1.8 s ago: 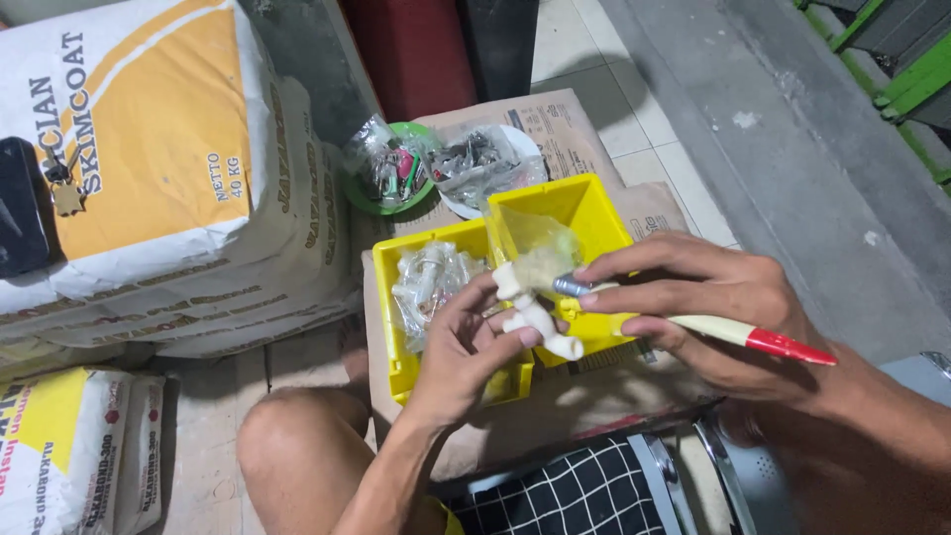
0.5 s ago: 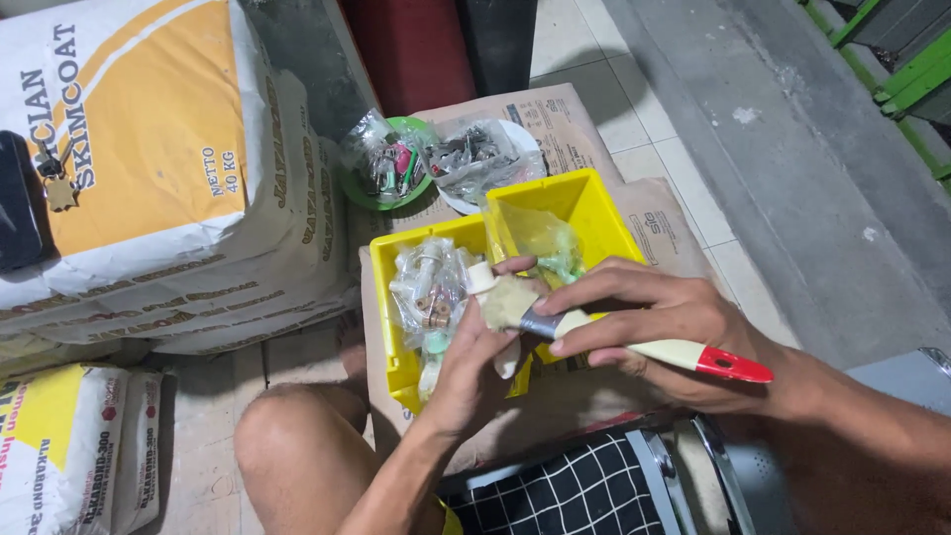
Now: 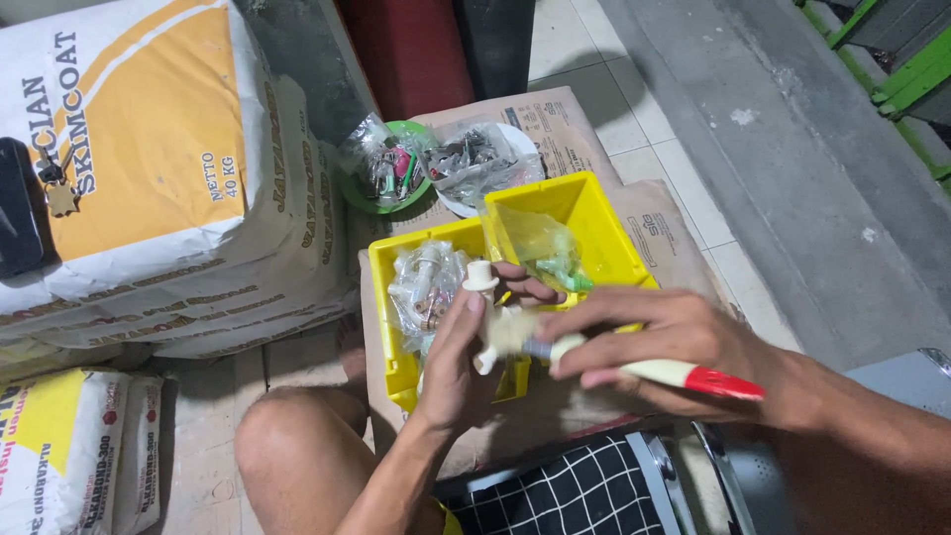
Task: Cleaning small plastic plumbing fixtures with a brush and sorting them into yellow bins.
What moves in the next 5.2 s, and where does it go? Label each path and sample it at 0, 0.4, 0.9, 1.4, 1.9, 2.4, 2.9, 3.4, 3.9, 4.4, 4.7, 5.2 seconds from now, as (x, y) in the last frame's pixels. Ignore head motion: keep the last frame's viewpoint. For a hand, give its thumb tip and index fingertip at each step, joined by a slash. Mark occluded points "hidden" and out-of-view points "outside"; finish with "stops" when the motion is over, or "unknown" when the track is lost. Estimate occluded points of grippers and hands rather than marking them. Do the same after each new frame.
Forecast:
white plastic faucet: (486, 312) (484, 309) (487, 311) (491, 312) (491, 310) (491, 314) (496, 311) (499, 316) (503, 313) (504, 302) (505, 304) (510, 307)
paintbrush with cream and red handle: (624, 363) (595, 400) (595, 401) (602, 375) (611, 353) (596, 371) (622, 332) (597, 371) (624, 307) (605, 358) (602, 352) (601, 370)
left hand: (481, 297)/(523, 273) (467, 286)/(507, 262) (479, 288)/(511, 265) (478, 288)/(512, 266) (476, 288)/(510, 266) (471, 291)/(507, 274) (480, 292)/(502, 273) (487, 296)/(504, 277) (492, 297)/(499, 274) (506, 309)/(490, 278) stops
right hand: (588, 379)/(564, 372) (567, 413)/(552, 407) (570, 415)/(554, 414) (576, 393)/(555, 400) (584, 369)/(560, 372) (575, 383)/(553, 394) (593, 353)/(567, 358) (580, 379)/(559, 387) (598, 337)/(563, 352) (595, 370)/(560, 367) (588, 362)/(560, 354) (583, 378)/(555, 372)

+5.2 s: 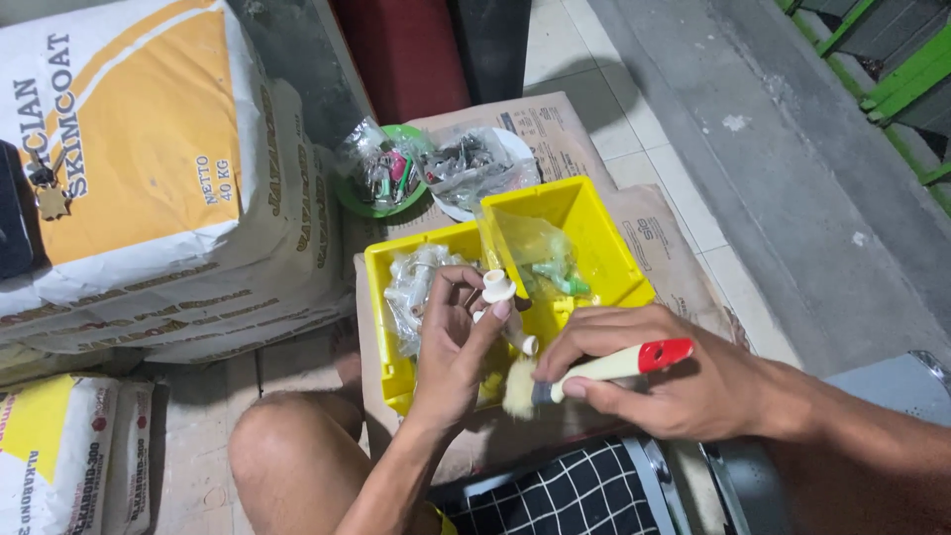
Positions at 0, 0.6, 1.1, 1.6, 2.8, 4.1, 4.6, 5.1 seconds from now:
white plastic faucet: (507, 311) (501, 302) (498, 287) (496, 287) (501, 289) (499, 293) (496, 299) (498, 328)
paintbrush with cream and red handle: (597, 373) (604, 363) (609, 353) (619, 360) (621, 360) (631, 348) (638, 321) (611, 372)
left hand: (507, 314)/(483, 288) (510, 311)/(492, 259) (491, 301)/(472, 271) (487, 297)/(458, 276) (503, 311)/(476, 276) (507, 314)/(493, 283) (504, 312)/(502, 280) (468, 309)/(500, 298)
right hand: (579, 381)/(552, 375) (589, 372)/(558, 358) (588, 367)/(557, 344) (596, 352)/(575, 336) (603, 355)/(573, 344) (609, 351)/(584, 343) (613, 335)/(578, 314) (599, 383)/(562, 380)

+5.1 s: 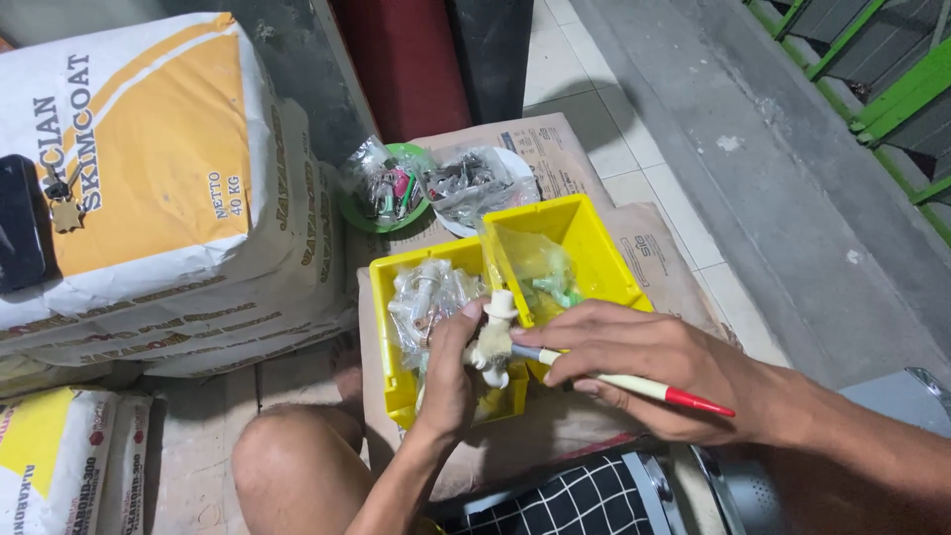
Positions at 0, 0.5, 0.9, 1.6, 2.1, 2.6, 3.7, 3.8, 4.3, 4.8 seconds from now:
white plastic faucet: (496, 336) (499, 335) (501, 327) (522, 321) (517, 318) (516, 313) (517, 309) (519, 310) (512, 306) (508, 303)
paintbrush with cream and red handle: (606, 376) (599, 373) (598, 368) (612, 361) stops
left hand: (467, 317)/(498, 306) (470, 312)/(512, 306) (467, 307)/(518, 300) (538, 354)/(531, 300) (537, 363)/(526, 308) (528, 359)/(515, 301) (529, 354)/(523, 295) stops
right hand: (594, 386)/(558, 383) (593, 390)/(554, 387) (604, 387)/(557, 373) (610, 377)/(557, 361) (615, 380)/(568, 366) (617, 376)/(571, 360) (594, 369)/(564, 353) (586, 373)/(559, 357) stops

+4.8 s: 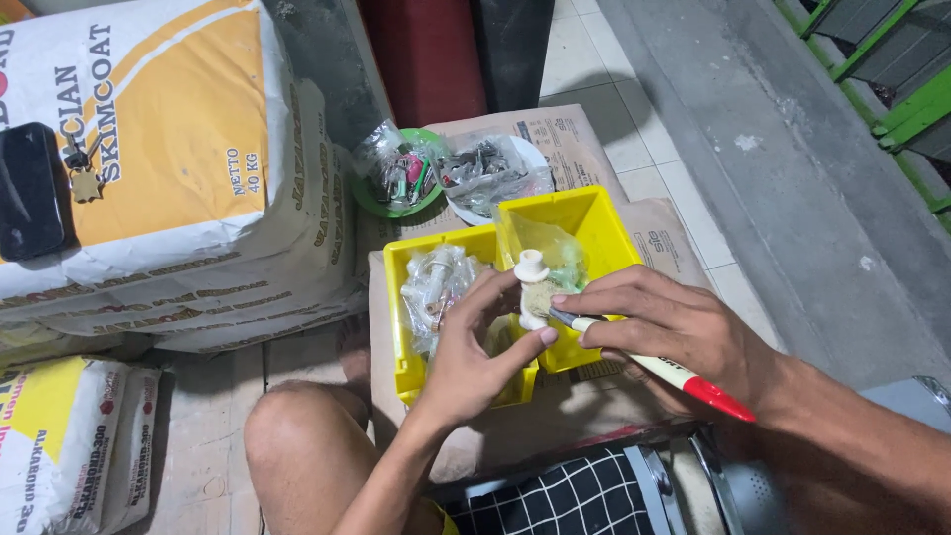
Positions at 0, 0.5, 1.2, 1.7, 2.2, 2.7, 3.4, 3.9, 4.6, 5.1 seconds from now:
paintbrush with cream and red handle: (636, 352) (640, 347) (633, 370) (658, 328) (631, 341) (653, 306) (617, 333) (606, 368) (622, 302) (624, 336)
left hand: (548, 336)/(540, 282) (547, 334)/(536, 281) (542, 335)/(528, 278) (543, 326)/(508, 273) (546, 327)/(502, 269) (548, 337)/(499, 271) (552, 347)/(507, 276) (555, 353)/(507, 274) (551, 344)/(509, 278) (543, 339)/(510, 284)
right hand: (605, 360)/(584, 346) (613, 354)/(588, 338) (592, 361)/(575, 349) (621, 336)/(597, 315) (602, 342)/(580, 325) (614, 323)/(594, 308) (591, 350)/(567, 336) (587, 379)/(561, 368) (603, 324)/(579, 309) (590, 351)/(575, 345)

